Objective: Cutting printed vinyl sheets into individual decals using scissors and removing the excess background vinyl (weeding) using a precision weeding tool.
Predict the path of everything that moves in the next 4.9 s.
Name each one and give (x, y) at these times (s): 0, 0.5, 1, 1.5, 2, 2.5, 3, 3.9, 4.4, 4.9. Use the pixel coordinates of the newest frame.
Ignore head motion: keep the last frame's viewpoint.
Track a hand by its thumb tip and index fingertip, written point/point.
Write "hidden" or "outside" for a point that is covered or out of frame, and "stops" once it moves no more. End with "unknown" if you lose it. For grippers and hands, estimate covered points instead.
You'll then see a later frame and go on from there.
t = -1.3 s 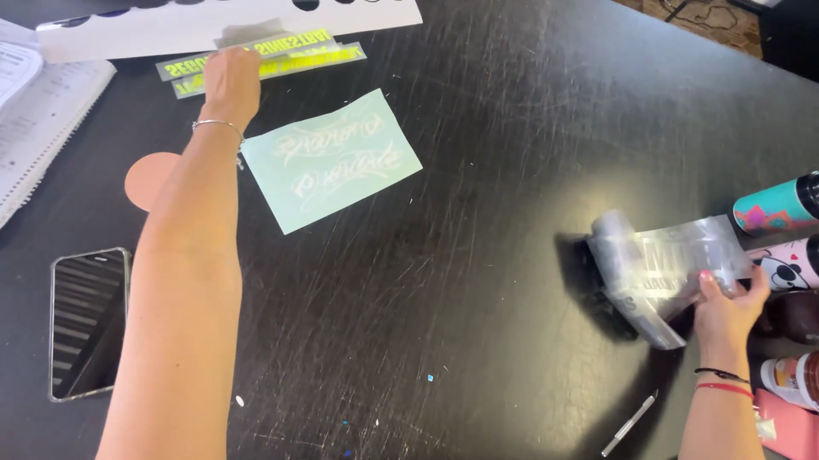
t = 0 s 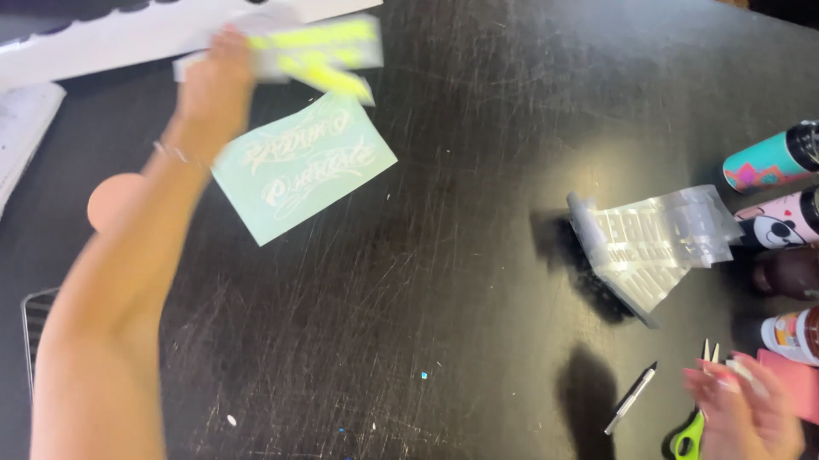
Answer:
neon yellow P.B.A lettering decal: (307, 45) (577, 402) (502, 412) (566, 389) (525, 387) (722, 253) (663, 267) stops
narrow neon yellow lettering strips: (320, 77) (400, 214) (522, 423) (522, 423) (522, 423) (522, 423) (534, 416) (586, 332) (646, 233) (657, 271)
stack of small translucent vinyl squares: (262, 26) (558, 324) (520, 394) (513, 430) (513, 430) (513, 430) (498, 393) (473, 321) (485, 337) (504, 346)
left hand: (228, 81)/(237, 36) (500, 333)/(520, 313) (462, 427)/(453, 348) (468, 448)/(453, 446) (456, 358)/(451, 348) (463, 307)/(471, 308) (466, 365)/(485, 328) (424, 288)/(417, 285) (445, 306)/(436, 309) (453, 314)/(448, 316)
right hand: (713, 377)/(727, 356) (547, 368)/(503, 335) (596, 413)/(625, 401) (526, 429)/(533, 424) (597, 401)/(591, 381) (720, 290)/(720, 285) (535, 413)/(552, 380) (611, 370)/(639, 381) (705, 248)/(712, 252) (688, 323)/(681, 291)

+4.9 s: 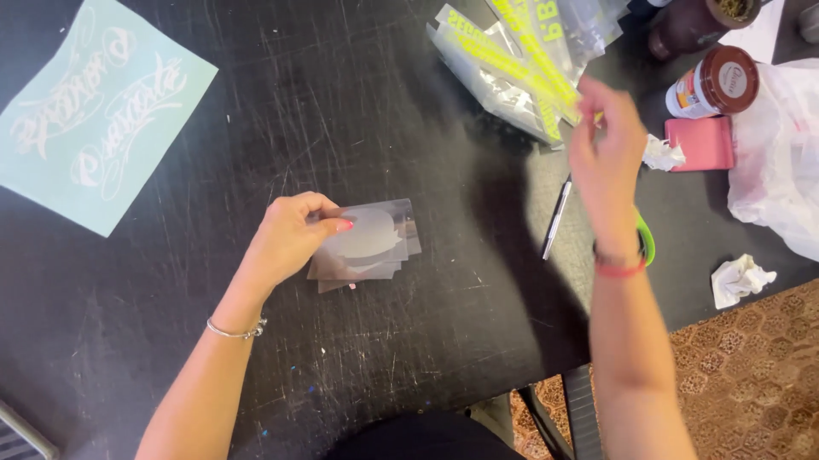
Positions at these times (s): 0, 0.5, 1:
stack of small translucent vinyl squares: (366, 243) (376, 224) (406, 230)
left hand: (347, 224)/(345, 227) (364, 202)/(356, 208) (404, 215)/(388, 237)
right hand: (581, 130)/(566, 98) (443, 223)/(451, 201) (468, 242)/(464, 238)

